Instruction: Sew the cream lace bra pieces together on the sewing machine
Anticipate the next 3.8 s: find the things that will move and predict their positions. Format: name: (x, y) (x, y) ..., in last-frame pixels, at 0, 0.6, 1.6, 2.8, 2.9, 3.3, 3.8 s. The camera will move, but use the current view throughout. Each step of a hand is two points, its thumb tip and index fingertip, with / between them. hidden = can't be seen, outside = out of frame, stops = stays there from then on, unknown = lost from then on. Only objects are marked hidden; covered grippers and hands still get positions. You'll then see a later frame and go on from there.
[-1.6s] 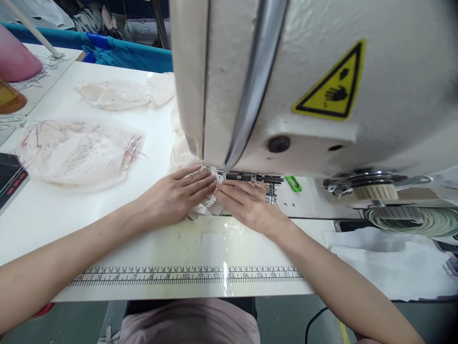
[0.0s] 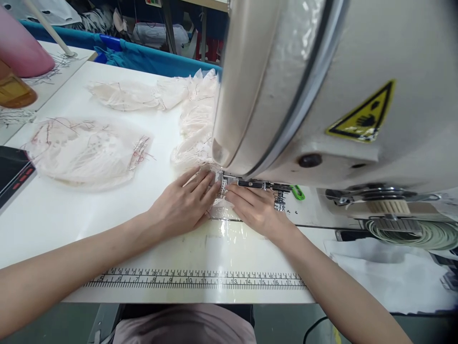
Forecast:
right hand: (235, 198)/(226, 196) (237, 195)/(225, 190) (230, 198)/(224, 197) (215, 219)/(214, 219) (216, 218)/(213, 218) (219, 214)/(217, 216) (230, 210)/(223, 212)

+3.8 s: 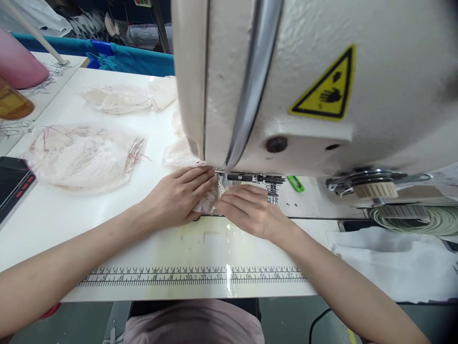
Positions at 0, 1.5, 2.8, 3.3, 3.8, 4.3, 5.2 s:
cream lace bra cup piece: (200, 186) (192, 172) (190, 163) stops
left hand: (202, 202)/(215, 181) (208, 193)/(209, 191) (208, 194)/(218, 182) (209, 191)/(219, 179) (210, 190)/(215, 177) (210, 190)/(217, 178) (186, 173)/(185, 177)
right hand: (226, 205)/(220, 208) (227, 197)/(216, 196) (228, 197)/(222, 186) (227, 193)/(222, 180) (224, 196)/(221, 183) (223, 197)/(218, 183) (239, 192)/(228, 187)

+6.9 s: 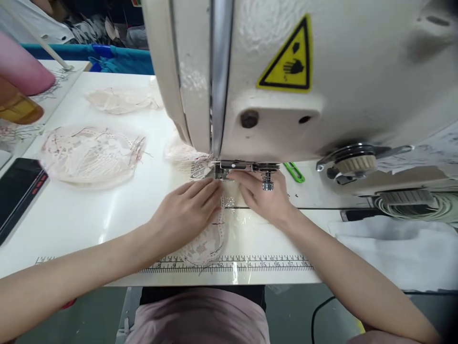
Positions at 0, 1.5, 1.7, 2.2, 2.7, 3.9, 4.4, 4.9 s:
cream lace bra cup piece: (203, 222) (203, 204) (203, 204) (201, 190) (205, 188) (206, 188) (206, 186) (201, 183)
left hand: (216, 202)/(221, 187) (220, 192)/(223, 174) (218, 200)/(223, 189) (187, 223)/(196, 218) (206, 198)/(209, 204) (210, 205)/(218, 194) (213, 203)/(222, 191) (205, 198)/(211, 197)
right hand: (242, 178)/(231, 177) (237, 178)/(225, 173) (244, 180)/(228, 181) (232, 202)/(226, 204) (233, 199)/(229, 200) (226, 198)/(221, 199) (230, 194)/(224, 196) (224, 199)/(216, 199)

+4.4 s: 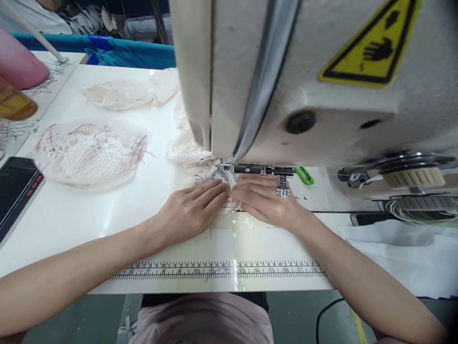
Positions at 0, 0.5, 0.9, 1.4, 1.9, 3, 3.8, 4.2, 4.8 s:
cream lace bra cup piece: (213, 189) (208, 185) (205, 182) (206, 183) (209, 182) (207, 182) (203, 177) stops
left hand: (220, 206)/(230, 194) (212, 202)/(218, 200) (209, 195)/(213, 196) (207, 193)/(216, 189) (211, 197)/(226, 182) (209, 196)/(222, 185) (211, 196)/(219, 181) (215, 196)/(222, 180) (216, 195)/(224, 179)
right hand: (238, 197)/(231, 199) (231, 202)/(223, 202) (228, 200)/(219, 201) (231, 194)/(221, 196) (235, 190)/(228, 188) (239, 184)/(226, 184) (231, 190)/(222, 192) (236, 190)/(224, 193) (239, 186)/(231, 185)

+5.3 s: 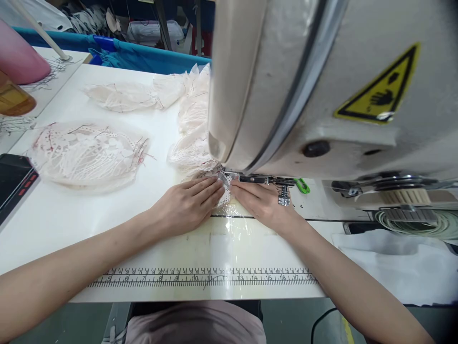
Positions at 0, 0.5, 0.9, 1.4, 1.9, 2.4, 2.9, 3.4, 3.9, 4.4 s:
cream lace bra cup piece: (206, 182) (205, 177) (199, 170) (199, 166) (197, 162) (204, 166) (206, 172) (200, 163) stops
left hand: (215, 202)/(226, 191) (208, 196)/(219, 188) (210, 197)/(221, 184) (213, 196)/(222, 185) (218, 184)/(220, 181) (224, 172)/(214, 181) (207, 190)/(222, 186) (209, 196)/(228, 187) (213, 200)/(229, 188) (214, 202)/(229, 188)
right hand: (238, 192)/(230, 189) (234, 198)/(219, 196) (235, 198)/(222, 194) (236, 199)/(223, 196) (236, 198)/(224, 200) (237, 197)/(224, 197) (240, 197)/(224, 197) (241, 196)/(224, 195) (243, 197)/(226, 195) (243, 194)/(229, 194)

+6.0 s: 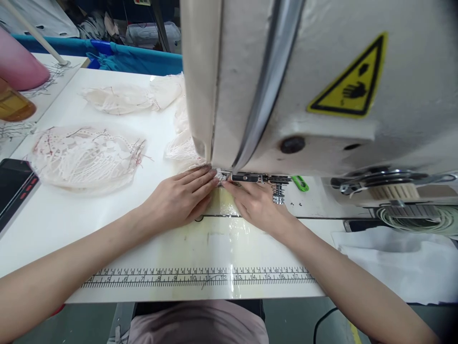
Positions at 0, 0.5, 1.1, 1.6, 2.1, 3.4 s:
cream lace bra cup piece: (191, 160) (191, 157) (189, 156) (197, 150) (197, 150) (211, 145)
cream lace bra cup piece: (88, 158) (88, 158) (88, 158) (88, 158) (149, 183) (204, 222)
left hand: (211, 197)/(220, 183) (212, 194)/(220, 178) (214, 175)/(214, 169) (145, 145)/(143, 123) (134, 186)/(153, 195) (198, 118)/(192, 124)
right hand: (240, 191)/(225, 183) (240, 188)/(226, 181) (249, 183)/(235, 184) (254, 184)/(235, 181) (251, 184)/(234, 180) (238, 202)/(219, 202)

